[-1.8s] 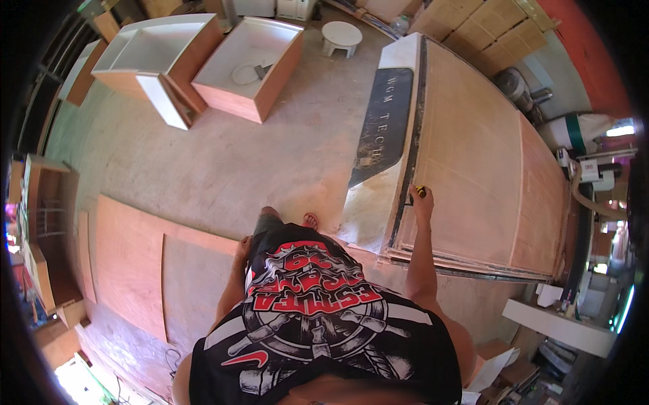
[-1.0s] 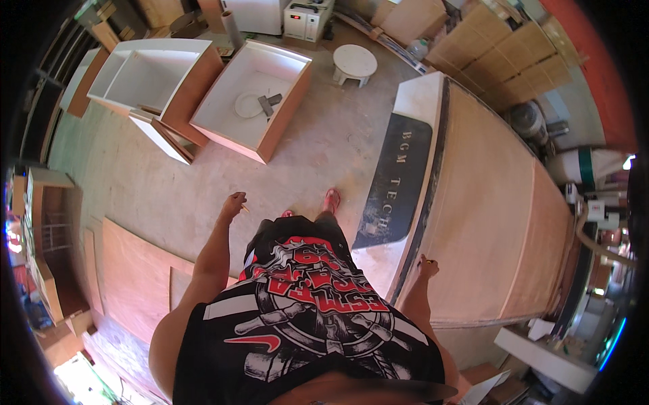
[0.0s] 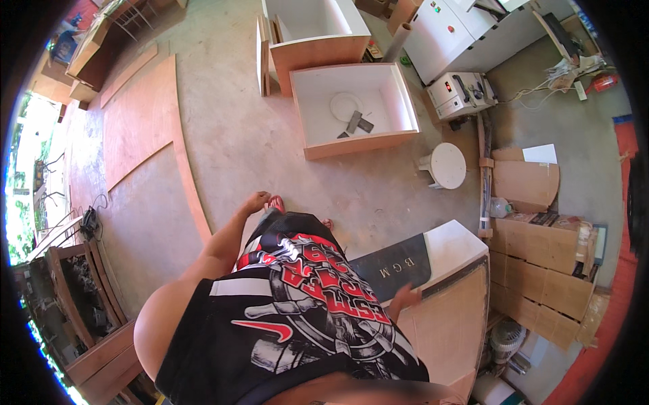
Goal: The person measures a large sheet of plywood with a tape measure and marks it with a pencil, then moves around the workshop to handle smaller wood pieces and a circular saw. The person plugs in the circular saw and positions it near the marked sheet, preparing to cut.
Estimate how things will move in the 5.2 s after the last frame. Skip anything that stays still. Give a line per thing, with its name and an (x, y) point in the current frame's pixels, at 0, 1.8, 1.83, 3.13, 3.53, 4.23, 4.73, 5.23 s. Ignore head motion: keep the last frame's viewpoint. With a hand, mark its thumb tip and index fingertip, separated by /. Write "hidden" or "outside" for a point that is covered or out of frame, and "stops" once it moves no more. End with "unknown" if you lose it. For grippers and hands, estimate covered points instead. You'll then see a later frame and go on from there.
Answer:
yellow pencil: hidden hidden hidden (195, 225) (170, 152) (231, 51) (207, 74) (212, 63)
small plywood panel with brown and white faces: (261, 56) (261, 56) (261, 56) (262, 57) (253, 60) (243, 68) (233, 71) (216, 68)
small white-faced plywood panel: (267, 61) hidden hidden (289, 37) (273, 46) (254, 62) (263, 63) (267, 59)
left hand: (270, 195)/(269, 196) (248, 220)/(253, 226) (246, 216)/(250, 223) (201, 216)/(208, 220) (173, 148)/(174, 157) (238, 46)/(232, 56) (220, 56)/(216, 63) (205, 58)/(207, 59)
right hand: (410, 283)/(419, 288) (358, 154)/(360, 156) (354, 154)/(356, 157) (271, 43)/(286, 37) (252, 49)/(267, 44) (239, 53)/(251, 49) (254, 51)/(264, 52) (258, 50)/(263, 57)

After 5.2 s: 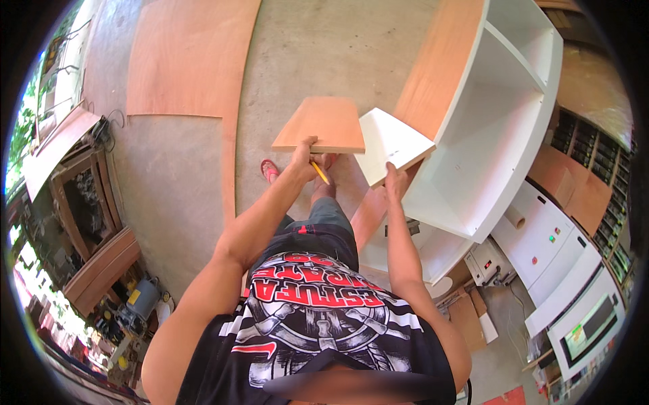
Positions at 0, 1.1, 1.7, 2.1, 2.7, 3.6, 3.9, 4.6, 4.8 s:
yellow pencil: (320, 172) (388, 179) (307, 186) (223, 227) (238, 218) (231, 167) (232, 162) (205, 179) (180, 192)
small plywood panel with brown and white faces: (321, 126) (377, 136) (382, 134) (376, 124) (378, 123) (273, 137) (261, 144) (248, 146) (239, 148)
small white-faced plywood panel: (390, 145) (414, 157) (365, 173) (391, 130) (357, 146) (275, 162) (266, 174) (244, 170) (229, 177)
large L-shaped plywood sheet: (188, 59) (188, 59) (188, 59) (188, 59) (188, 59) (188, 59) (232, 81) (199, 88) (180, 98)
left hand: (314, 135)/(316, 143) (378, 150)/(385, 161) (329, 158)/(332, 165) (233, 197)/(235, 203) (244, 217)/(241, 223) (241, 164)/(231, 160) (242, 163)/(232, 156) (218, 180)/(207, 173) (194, 192)/(184, 183)
right hand: (389, 165)/(387, 171) (412, 155)/(393, 157) (390, 149)/(395, 154) (374, 123)/(391, 137) (396, 130)/(396, 131) (289, 157)/(318, 147) (262, 163)/(289, 148) (266, 168)/(287, 151) (257, 168)/(276, 151)

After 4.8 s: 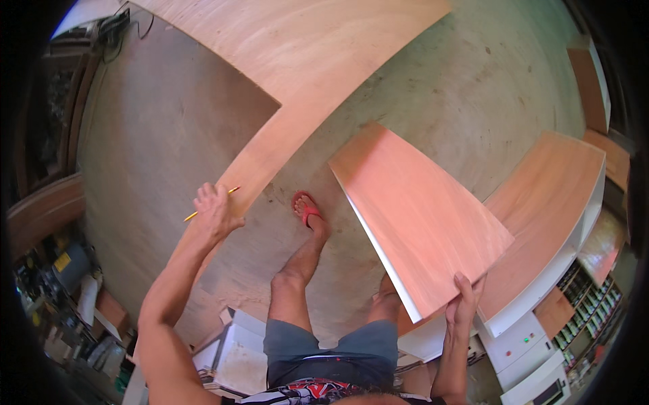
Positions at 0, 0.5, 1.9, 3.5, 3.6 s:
yellow pencil: (211, 205) (129, 193) (249, 203) (199, 229) (171, 222)
small plywood panel with brown and white faces: (418, 218) (359, 120) (372, 131) (372, 131) hidden
small white-faced plywood panel: (381, 255) (336, 152) (375, 154) hidden hidden
large L-shaped plywood sheet: (309, 40) (288, 1) (300, 68) outside outside
left hand: (240, 217)/(224, 191) (153, 247)/(126, 201) (268, 210)/(257, 195) (190, 225)/(199, 229) (154, 219)/(165, 223)
right hand: (460, 276)/(475, 258) (394, 147)/(401, 136) (448, 275)/(456, 275) (400, 138)/(406, 134) (390, 73)/(397, 78)

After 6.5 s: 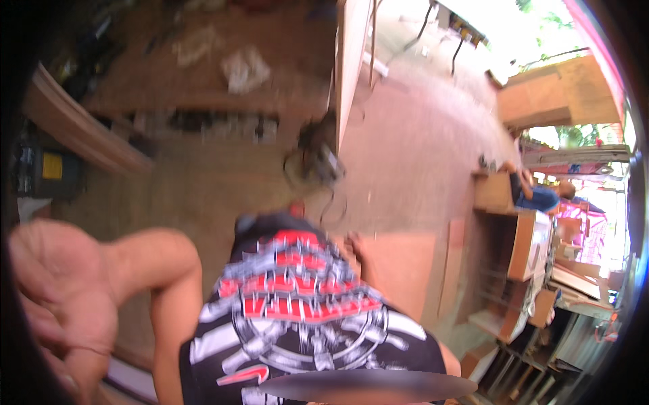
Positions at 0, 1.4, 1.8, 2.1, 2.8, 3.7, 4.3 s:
black power cord: hidden hidden hidden hidden hidden (304, 154) (271, 177)
right hand: (349, 234)/(349, 235) (226, 266)/(222, 264) (291, 318)/(292, 317) (282, 304)/(278, 303) (324, 241)/(321, 242) (303, 162)/(302, 164) (249, 191)/(247, 195)

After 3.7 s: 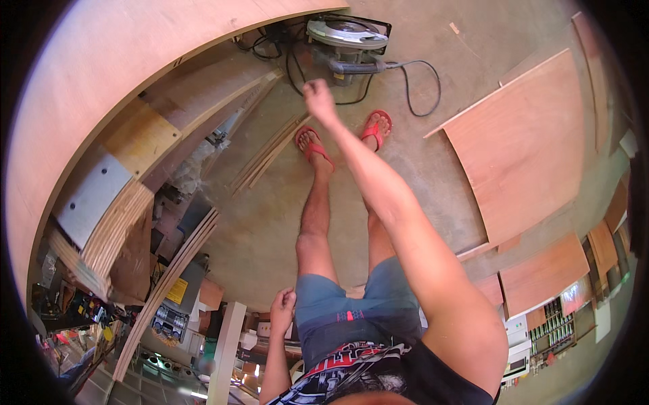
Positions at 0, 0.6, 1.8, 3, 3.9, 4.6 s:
circular saw: (348, 46) (348, 46) (348, 46) (348, 46) (348, 46) (410, 136)
grey power cord with plug: (422, 101) (422, 101) (422, 101) (325, 172) (330, 232) (310, 228)
black power cord: (294, 71) (278, 198) (260, 143) stops
left hand: (293, 294)/(291, 290) (278, 268)/(282, 258) (257, 241)/(248, 238) (285, 217)/(292, 218) (267, 187)/(275, 183) (272, 209)/(279, 211)
right hand: (306, 84)/(308, 85) (273, 250)/(280, 242) (339, 118)/(347, 110) (339, 88)/(350, 73) (353, 131)/(355, 117) (403, 154)/(410, 151)

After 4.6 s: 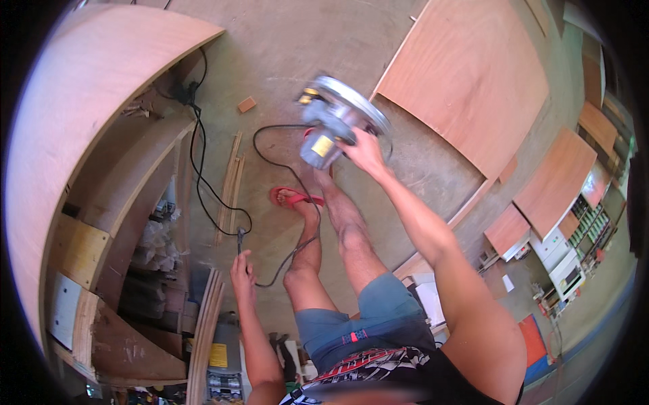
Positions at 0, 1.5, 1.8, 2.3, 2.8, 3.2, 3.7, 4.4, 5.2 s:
circular saw: (338, 119) (399, 152) (401, 151) (401, 151) hidden hidden hidden hidden hidden
grey power cord with plug: (289, 255) (238, 71) (227, 64) (188, 197) (144, 250) (125, 228) (126, 227) (132, 227) (146, 235)
dark angle grinder: (182, 93) (182, 93) (182, 93) (182, 93) (182, 93) (166, 87) (150, 111) (140, 122) (146, 134)
left hand: (242, 255)/(249, 253) (235, 77)/(231, 75) (222, 65)/(219, 68) (175, 180)/(177, 173) (143, 217)/(128, 210) (141, 214)/(135, 215) (138, 212)/(136, 214) (139, 211)/(137, 212) (134, 206)/(129, 205)
right hand: (340, 142)/(347, 134) (414, 168)/(417, 174) (413, 164)/(417, 171) (341, 96)/(351, 90) (177, 62)/(177, 54) (168, 47)/(170, 34) (162, 91)/(160, 71) (162, 109)/(160, 90) (200, 52)/(206, 45)

